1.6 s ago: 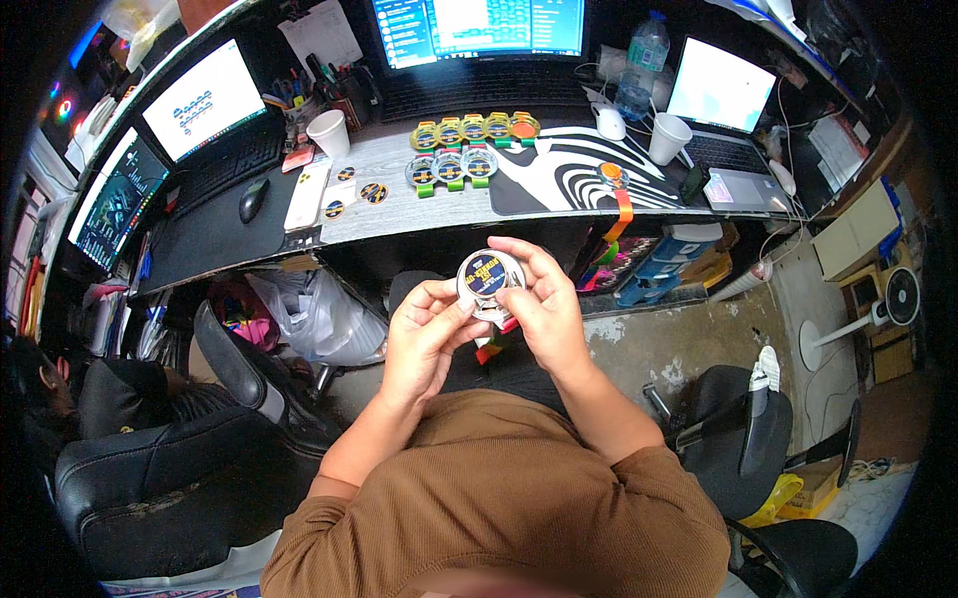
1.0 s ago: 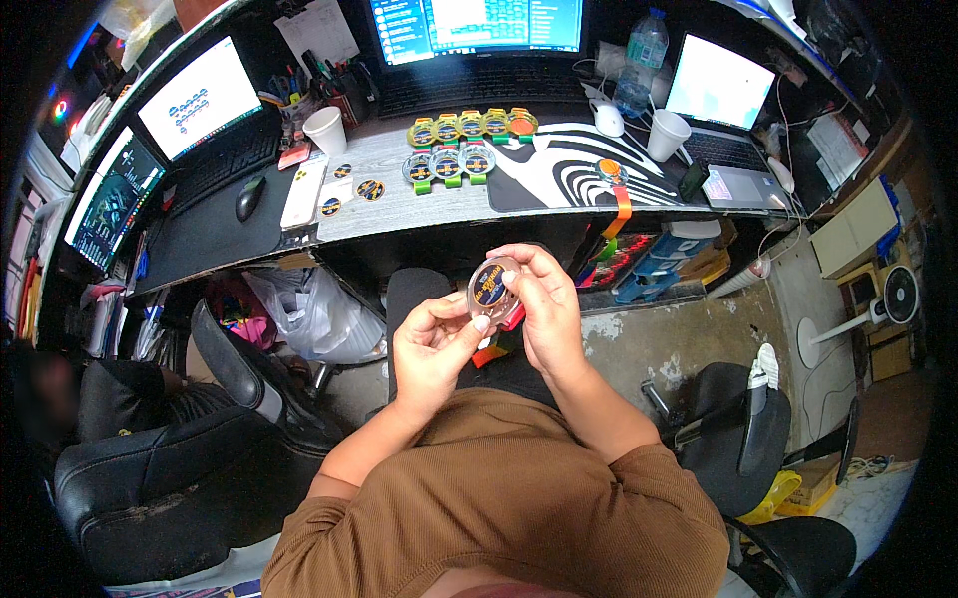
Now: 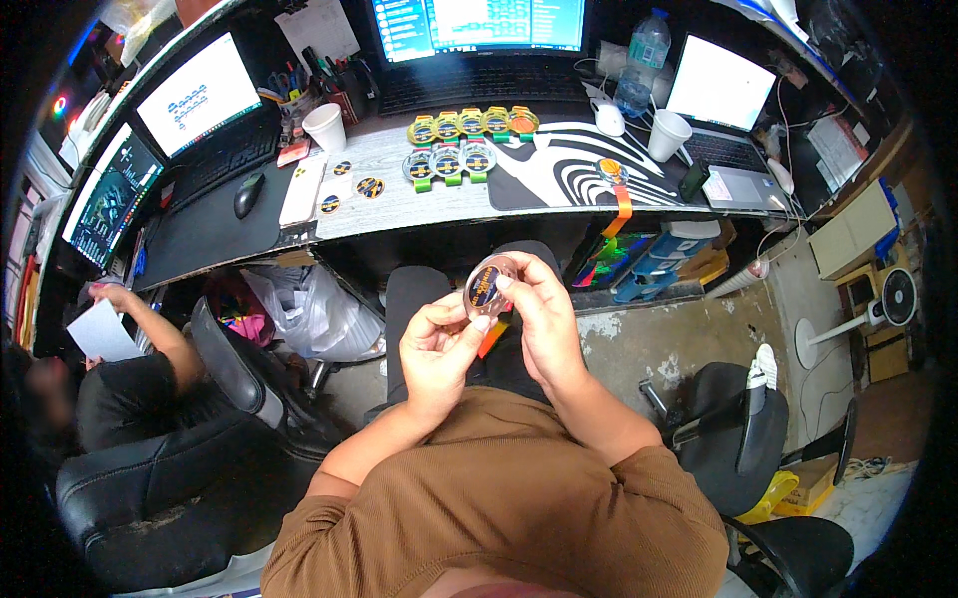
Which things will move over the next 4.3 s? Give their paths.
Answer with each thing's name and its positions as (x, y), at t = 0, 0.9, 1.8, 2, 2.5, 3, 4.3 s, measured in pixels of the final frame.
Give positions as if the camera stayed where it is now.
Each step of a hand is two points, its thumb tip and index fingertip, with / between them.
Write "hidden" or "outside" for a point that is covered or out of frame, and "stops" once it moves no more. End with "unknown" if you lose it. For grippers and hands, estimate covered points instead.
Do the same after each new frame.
silver medal with rainbow ribbon: (489, 289) (495, 292) (478, 275) (481, 277) (492, 294) (496, 296) (462, 266)
left hand: (481, 324)/(466, 312) (485, 332)/(471, 321) (457, 305)/(448, 291) (459, 308)/(450, 292) (474, 322)/(462, 306) (478, 327)/(465, 312) (441, 287)/(428, 270)
right hand: (502, 279)/(492, 262) (500, 277)/(501, 267) (497, 289)/(490, 250) (495, 290)/(488, 252) (499, 272)/(505, 267) (484, 286)/(497, 266) (493, 284)/(472, 285)

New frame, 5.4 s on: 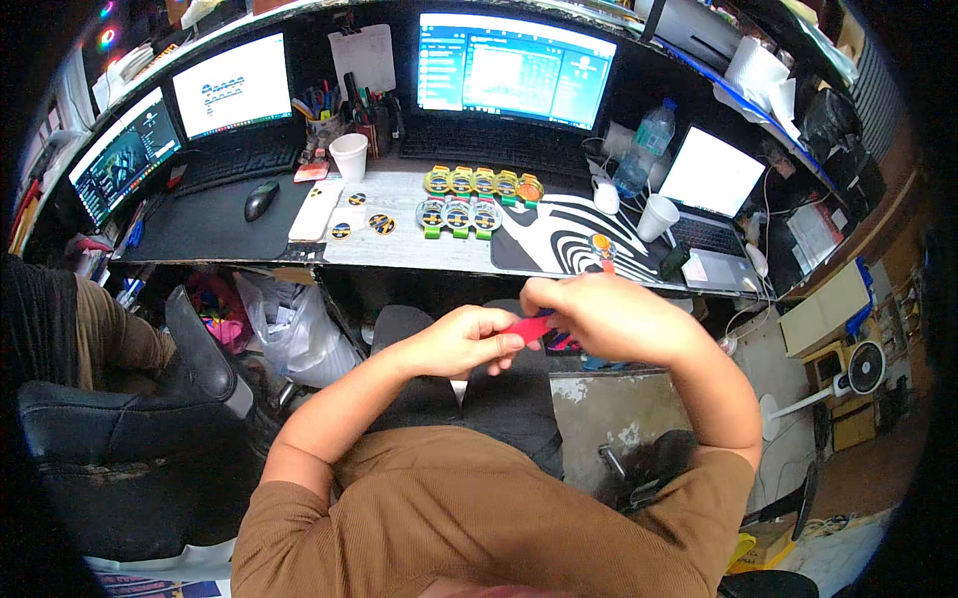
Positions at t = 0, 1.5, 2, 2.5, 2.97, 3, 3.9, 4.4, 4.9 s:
silver medal with rainbow ribbon: (527, 329) (544, 368) (553, 375) (555, 362) (548, 339) (545, 340) (542, 329) (552, 325) (550, 319)
left hand: (518, 339)/(527, 340) (524, 385)/(526, 372) (529, 384)/(509, 386) (523, 381)/(519, 385) (524, 359)/(531, 373) (524, 359)/(530, 374) (525, 335)/(530, 358) (533, 336)/(538, 359) (536, 330)/(539, 355)
right hand: (559, 326)/(551, 314) (565, 391)/(564, 372) (558, 353)/(571, 384) (603, 367)/(603, 352) (631, 335)/(611, 327) (626, 334)/(607, 323) (604, 333)/(568, 345) (595, 334)/(577, 323) (603, 321)/(591, 291)

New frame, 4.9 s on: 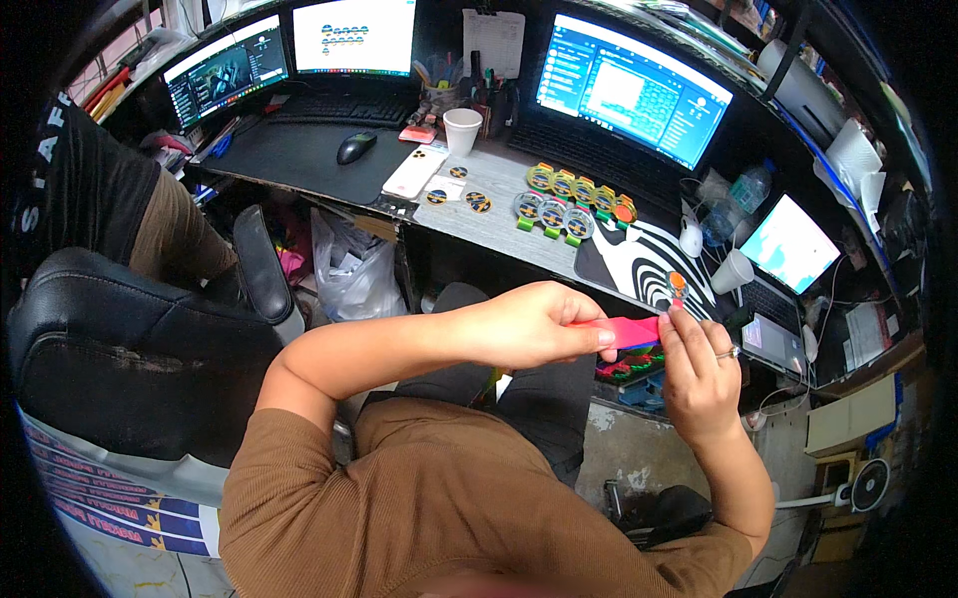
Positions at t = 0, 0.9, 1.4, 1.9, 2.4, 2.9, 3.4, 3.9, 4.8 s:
silver medal with rainbow ribbon: (629, 333) (502, 379) (625, 334) (540, 388) (563, 357) (546, 372) (549, 364) (560, 358) (552, 368)
left hand: (616, 339)/(609, 364) (618, 327)/(611, 351) (607, 338)/(602, 360) (645, 297)/(649, 301) (657, 290)/(674, 253) (627, 316)/(651, 264) (623, 308)/(640, 245) (595, 259)/(618, 214) (553, 334)/(598, 293)
right hand: (672, 350)/(671, 318) (648, 359)/(645, 340) (660, 352)/(666, 349) (650, 319)/(646, 306) (562, 358)/(573, 342) (547, 365)/(557, 350) (550, 360)/(558, 351) (566, 350)/(582, 321) (567, 357)/(561, 358)

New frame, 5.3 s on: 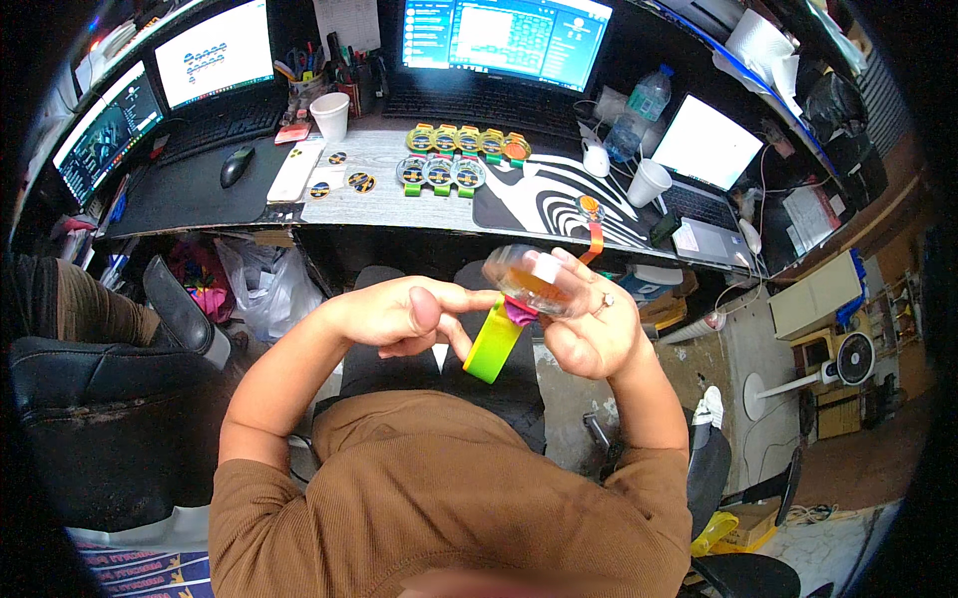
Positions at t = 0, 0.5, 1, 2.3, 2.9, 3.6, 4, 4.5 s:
silver medal with rainbow ribbon: (536, 281) (491, 297) (496, 284) (499, 180) stops
silver medal with orange back and rainbow ribbon: (590, 208) (590, 208) (590, 208) (590, 208) (590, 208) (592, 210) (597, 210) (483, 223)
left hand: (429, 303)/(501, 300) (492, 308)/(502, 245) (483, 299)/(491, 233) (510, 240)/(503, 214) (521, 229)/(506, 200) (524, 305)/(520, 272) (531, 345)/(533, 333) (450, 266)/(520, 310)
right hand: (545, 307)/(545, 314) (532, 296)/(534, 252) (517, 271)/(526, 247) (512, 188)/(517, 175) (503, 183)/(509, 170) (584, 223)/(604, 214) (589, 222)/(604, 210) (507, 230)/(506, 214)

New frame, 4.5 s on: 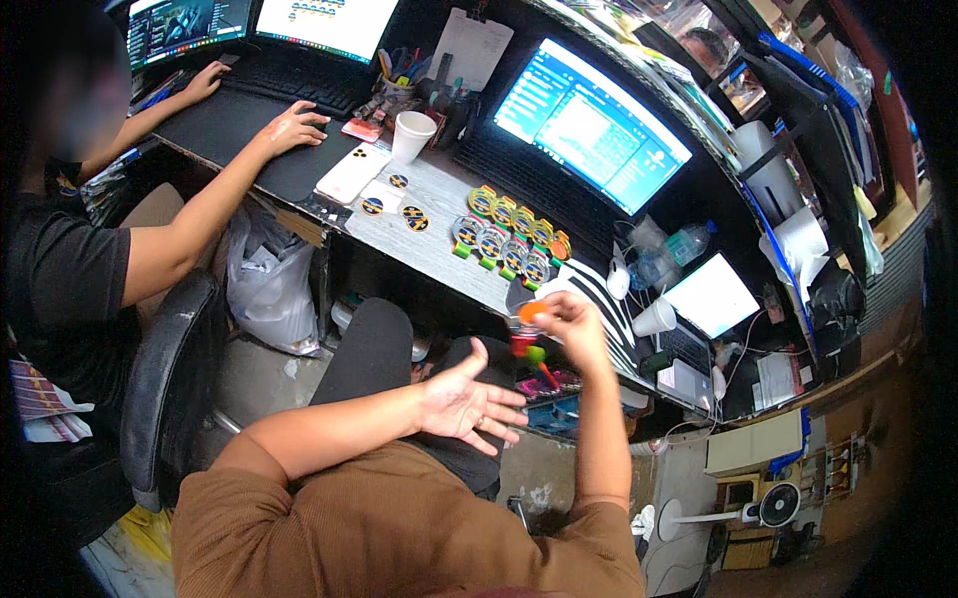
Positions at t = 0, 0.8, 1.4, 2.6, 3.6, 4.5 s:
silver medal with orange back and rainbow ribbon: (528, 317) (356, 336) (314, 259) (470, 359) (473, 404) (467, 406)
round navy and yellow runner-up sticker: (398, 181) (398, 181) (408, 213) (498, 358) (480, 377) (480, 374)
left hand: (480, 342)/(525, 401) (347, 302)/(385, 317) (354, 261)/(348, 245) (488, 358)/(482, 338) (480, 379)/(489, 379) (474, 366)/(487, 373)
right hand: (535, 325)/(539, 309) (401, 198)/(412, 191) (414, 217)/(413, 203) (505, 352)/(515, 331) (497, 371)/(502, 351) (495, 373)/(500, 345)

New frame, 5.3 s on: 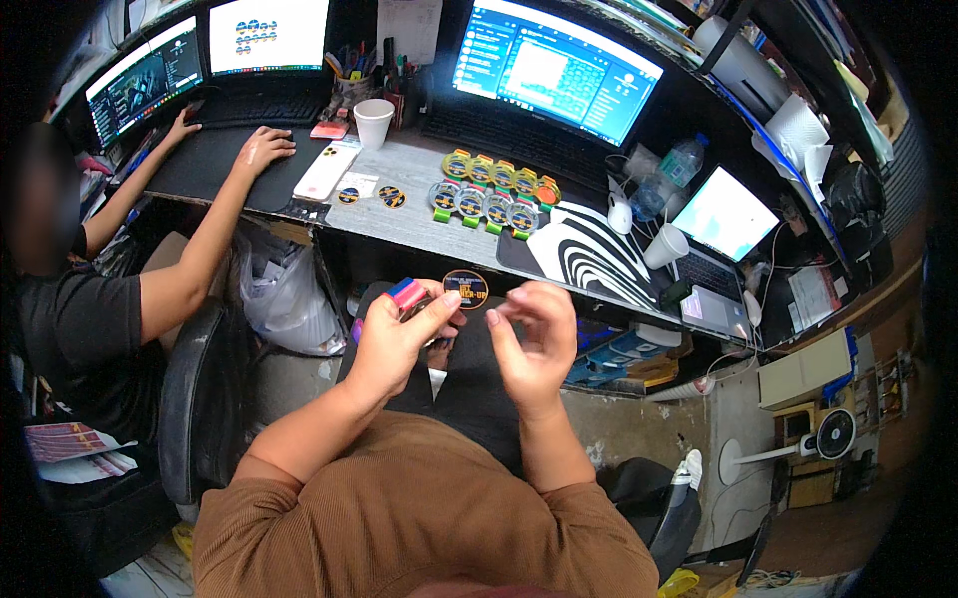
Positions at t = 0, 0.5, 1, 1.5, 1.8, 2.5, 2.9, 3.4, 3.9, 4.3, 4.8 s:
silver medal with orange back and rainbow ribbon: (431, 326) (440, 337) (457, 347) (459, 352) (459, 350) (460, 351) (459, 350) (460, 345) (437, 338) (389, 315) (370, 332)
round navy and yellow runner-up sticker: (465, 289) (508, 301) (455, 364) (458, 371) (458, 371) (459, 369) (458, 368) (453, 370) (428, 354) (396, 330) (389, 346)
left hand: (453, 299)/(457, 302) (435, 267)/(490, 294) (431, 272)/(499, 305) (433, 276)/(506, 304) (436, 278)/(509, 303) (436, 275)/(509, 304) (439, 277)/(509, 304) (473, 333)/(501, 299) (446, 331)/(467, 302) (391, 305)/(406, 266) (378, 332)/(372, 261)
right hand: (490, 316)/(506, 302) (527, 316)/(528, 302) (473, 389)/(463, 376) (471, 399)/(463, 387) (470, 404)/(463, 389) (473, 402)/(464, 388) (473, 397)/(464, 382) (475, 383)/(462, 379) (452, 377)/(439, 363) (437, 336)/(440, 321) (399, 354)/(419, 326)

